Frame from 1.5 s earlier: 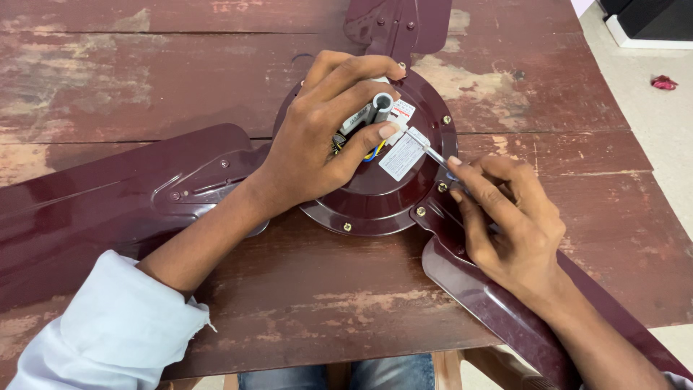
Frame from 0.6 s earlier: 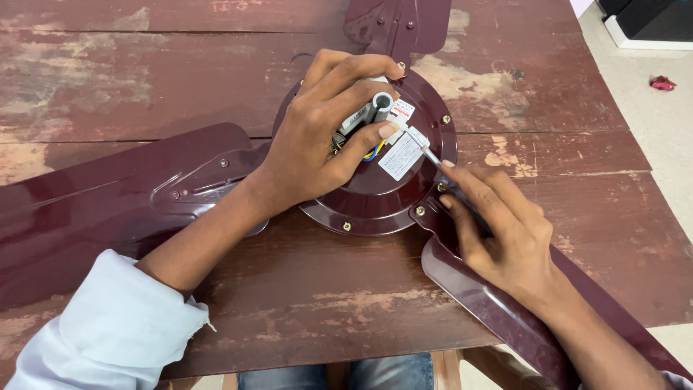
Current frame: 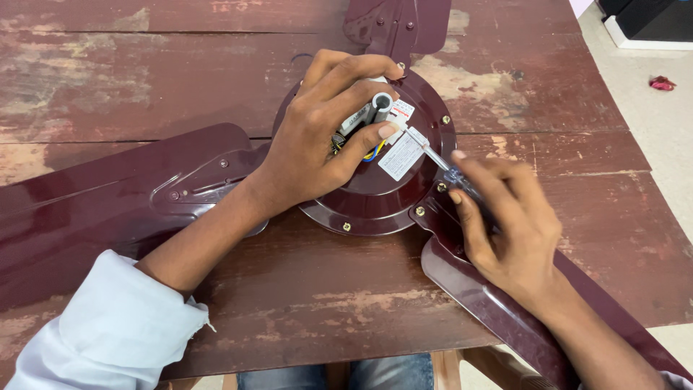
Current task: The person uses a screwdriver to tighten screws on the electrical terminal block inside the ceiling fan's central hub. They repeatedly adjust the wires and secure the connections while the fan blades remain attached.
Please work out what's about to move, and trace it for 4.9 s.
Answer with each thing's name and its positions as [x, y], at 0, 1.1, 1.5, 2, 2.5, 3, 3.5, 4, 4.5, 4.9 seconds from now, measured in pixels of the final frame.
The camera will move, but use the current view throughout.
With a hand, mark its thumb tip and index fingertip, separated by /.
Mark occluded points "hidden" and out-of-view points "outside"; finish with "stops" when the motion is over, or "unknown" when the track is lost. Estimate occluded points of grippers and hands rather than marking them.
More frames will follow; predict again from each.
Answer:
screwdriver with clear and black handle: [455, 177] [465, 191] [467, 187] [470, 184] [459, 185] [455, 177] stops
white terminal block and capacitor assembly with wires: [374, 112] [376, 110] [357, 116] [386, 109] [375, 109] stops
left hand: [393, 126]/[391, 103] [392, 126]/[391, 102] [369, 114]/[365, 73] [349, 80]/[341, 77] [366, 100]/[367, 98] [362, 99]/[370, 96] stops
right hand: [459, 191]/[463, 156] [473, 189]/[468, 174] [480, 188]/[479, 172] [484, 185]/[482, 169] [474, 186]/[469, 174] [466, 185]/[465, 167] [458, 185]/[459, 166] [468, 185]/[461, 156] [450, 190]/[466, 165] [461, 188]/[461, 165]

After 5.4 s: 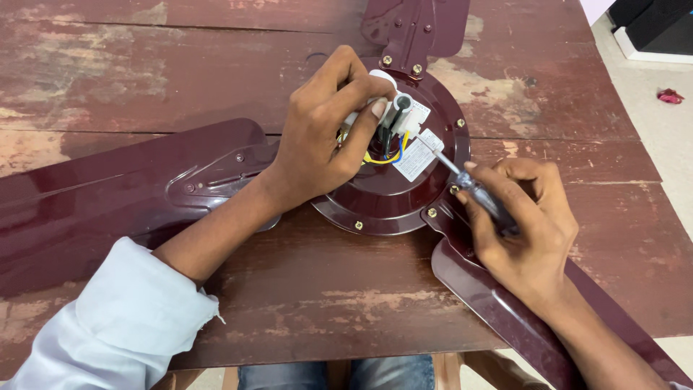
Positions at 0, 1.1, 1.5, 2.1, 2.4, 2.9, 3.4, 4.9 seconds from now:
screwdriver with clear and black handle: [466, 180] [463, 184] [483, 182] [477, 183] [481, 184] [469, 186] [473, 183] [463, 193]
white terminal block and capacitor assembly with wires: [393, 112] [387, 108] [378, 137] [389, 143] [407, 117] [379, 126] [377, 127] [405, 116]
left hand: [377, 101]/[387, 98] [377, 104]/[385, 73] [361, 84]/[348, 77] [376, 89]/[364, 88] [377, 92]/[369, 93] [377, 97]/[369, 96] [375, 92]/[368, 91] [379, 94]/[391, 70]
right hand: [470, 196]/[479, 168] [478, 191]/[472, 174] [497, 188]/[496, 172] [487, 190]/[482, 174] [486, 187]/[486, 168] [478, 190]/[475, 172] [479, 189]/[478, 167] [474, 195]/[471, 181]

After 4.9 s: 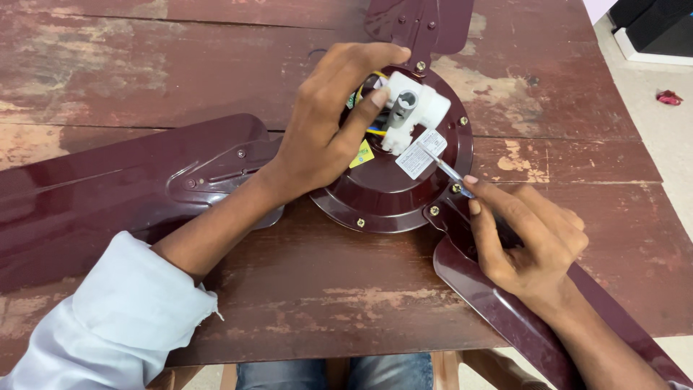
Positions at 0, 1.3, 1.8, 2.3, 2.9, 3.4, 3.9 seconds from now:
screwdriver with clear and black handle: [467, 191] [455, 180] [457, 180] [460, 175] [461, 174] [457, 177] [457, 178]
left hand: [384, 90]/[397, 66] [391, 97]/[411, 78] [383, 106]/[418, 73] [375, 113]/[417, 75] stops
right hand: [478, 193]/[476, 179] [468, 196]/[463, 175] [456, 195]/[464, 160] [461, 181]/[464, 171] [463, 188]/[474, 162] [464, 188]/[478, 170] [466, 191]/[471, 170]

